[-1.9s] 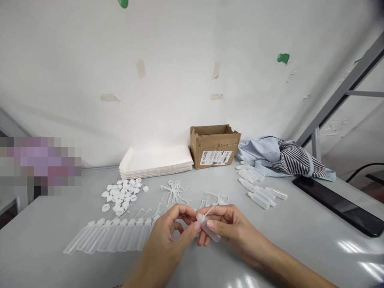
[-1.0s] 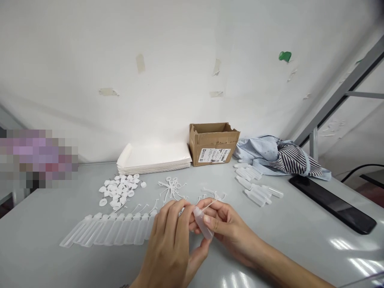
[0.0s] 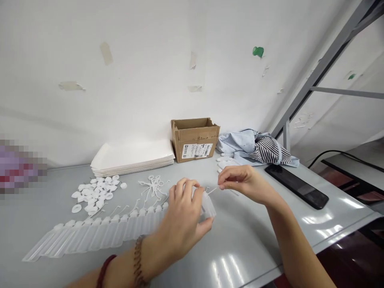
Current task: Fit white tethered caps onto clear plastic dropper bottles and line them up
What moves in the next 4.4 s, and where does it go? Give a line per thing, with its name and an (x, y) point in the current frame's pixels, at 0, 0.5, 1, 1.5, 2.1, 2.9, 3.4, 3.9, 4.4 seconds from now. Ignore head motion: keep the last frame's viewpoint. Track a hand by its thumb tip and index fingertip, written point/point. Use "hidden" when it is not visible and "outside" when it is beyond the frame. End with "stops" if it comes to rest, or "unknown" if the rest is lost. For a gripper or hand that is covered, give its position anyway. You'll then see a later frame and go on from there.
clear dropper bottle: (233, 189) (233, 189) (233, 189) (233, 189) (230, 190) (223, 187) (226, 183) (190, 201) (156, 211)
white tethered cap: hidden hidden hidden hidden hidden (134, 175) (131, 168) (139, 182) (150, 190)
left hand: (207, 215)/(206, 197) (214, 207)/(208, 195) (213, 210)/(206, 198) (192, 212)/(190, 188) (135, 186)/(139, 184) (122, 179)/(124, 180) (122, 180)/(125, 181) (139, 195)/(141, 195) (146, 212)/(147, 216)
right hand: (219, 186)/(221, 190) (224, 184)/(219, 188) (222, 188)/(216, 187) (230, 183)/(232, 181) (232, 193)/(236, 191) (222, 189)/(228, 192) (220, 184)/(227, 189) (191, 199)/(193, 197) (163, 211)/(159, 206)

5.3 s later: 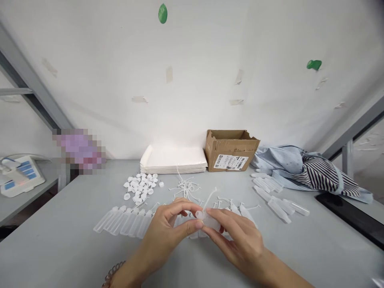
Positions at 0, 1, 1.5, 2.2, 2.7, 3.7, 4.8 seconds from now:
clear dropper bottle: (209, 221) (228, 215) (222, 212) (210, 217) (205, 221) (199, 224) (211, 216)
white tethered cap: (209, 199) (206, 207) (205, 212) (192, 211) (192, 213) (192, 211) hidden
left hand: (200, 220)/(202, 215) (195, 210)/(195, 198) (199, 221)/(197, 239) (203, 232)/(203, 200) (202, 226)/(203, 207) (193, 209)/(185, 228) (204, 228)/(207, 205)
right hand: (208, 227)/(204, 214) (224, 202)/(220, 204) (219, 203)/(213, 204) (214, 212)/(203, 205) (211, 221)/(203, 210) (205, 228)/(194, 213) (208, 218)/(207, 210)

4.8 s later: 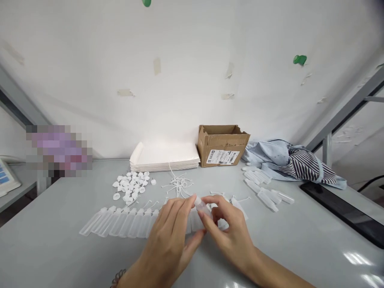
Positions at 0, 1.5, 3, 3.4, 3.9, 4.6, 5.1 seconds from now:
clear dropper bottle: (203, 210) (143, 275) (137, 274) (137, 267) stops
white tethered cap: hidden (158, 257) (160, 248) hidden hidden (160, 244) (160, 244)
left hand: (196, 222)/(199, 199) (129, 286)/(146, 252) outside/(135, 269) (129, 287)/(135, 265) (131, 283)/(135, 260) (130, 286)/(130, 264) (155, 187)/(158, 190)
right hand: (200, 212)/(200, 205) (162, 261)/(156, 264) (141, 286)/(148, 256) (140, 284)/(149, 252) (141, 281)/(148, 246) outside/(151, 249) (235, 174)/(236, 175)

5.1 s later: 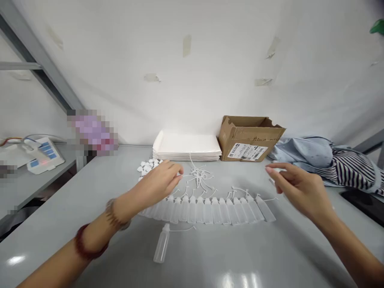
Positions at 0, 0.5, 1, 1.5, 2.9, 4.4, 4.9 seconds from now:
clear dropper bottle: (300, 205) (300, 205) (300, 206) (269, 185) (229, 203) (231, 219) (213, 240)
white tethered cap: hidden hidden (194, 159) (208, 186) (214, 192) (244, 209) (236, 233)
left hand: (179, 177)/(181, 180) (193, 166)/(194, 171) (192, 160)/(194, 162) (205, 184)/(209, 188) (210, 192)/(217, 197) (232, 235)/(235, 203) (210, 246)/(219, 224)
right hand: (268, 172)/(267, 173) (290, 169)/(290, 174) (291, 194)/(299, 199) (276, 182)/(277, 184) (233, 209)/(230, 209) (236, 213)/(221, 207) (221, 241)/(221, 212)

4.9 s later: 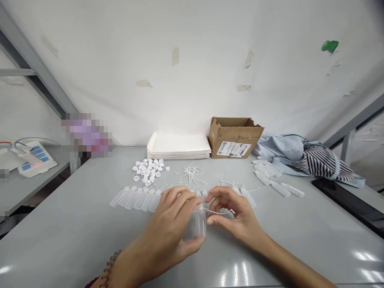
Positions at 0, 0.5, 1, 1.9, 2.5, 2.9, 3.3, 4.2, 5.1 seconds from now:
clear dropper bottle: (200, 221) (172, 232) (165, 233) (161, 235) (165, 236) stops
clear dropper bottle: (262, 178) (262, 178) (262, 178) (262, 178) (262, 178) (262, 178) (261, 177) (226, 175) (210, 195)
white tethered cap: (217, 213) (188, 222) (176, 220) (174, 218) (178, 221) (178, 221) (178, 221) (178, 221) hidden
white tethered cap: hidden hidden hidden hidden hidden hidden (191, 170) (202, 166) (205, 187)
left hand: (197, 227)/(204, 207) (170, 239)/(178, 221) (163, 243)/(172, 223) (159, 248)/(166, 223) (175, 173)/(174, 175) (187, 170)/(187, 172) (189, 169)/(188, 174) (187, 170)/(188, 172) (203, 188)/(203, 191)
right hand: (205, 220)/(206, 198) (187, 230)/(183, 218) (186, 221)/(180, 229) (181, 218)/(177, 224) (236, 160)/(233, 159) (272, 163)/(268, 164) (261, 170)/(259, 172) (228, 177)/(228, 174) (213, 198)/(215, 209)

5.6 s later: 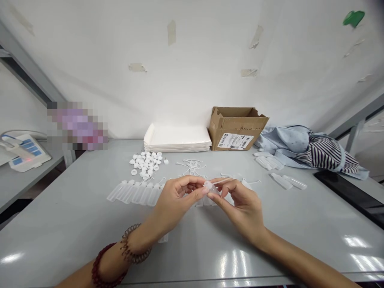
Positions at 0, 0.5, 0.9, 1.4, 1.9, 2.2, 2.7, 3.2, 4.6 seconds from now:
clear dropper bottle: (211, 190) (213, 188) (210, 198) (211, 201) (206, 199) (192, 213) (174, 228) (169, 229) (171, 228)
white tethered cap: (221, 182) (226, 179) (220, 186) (220, 193) (213, 189) (203, 202) (184, 217) (179, 216) (187, 216)
left hand: (208, 189)/(209, 186) (211, 204)/(216, 180) (212, 208)/(215, 188) (213, 212)/(218, 188) (213, 208)/(208, 185) (200, 229)/(196, 200) (176, 246)/(177, 217) (174, 247)/(172, 219) (185, 170)/(184, 178)
right hand: (211, 194)/(223, 202) (211, 193)/(223, 200) (207, 201)/(218, 204) (208, 201)/(221, 196) (218, 190)/(210, 191) (214, 202)/(207, 207) (195, 215)/(191, 221) (189, 214)/(186, 219) (252, 168)/(254, 178)

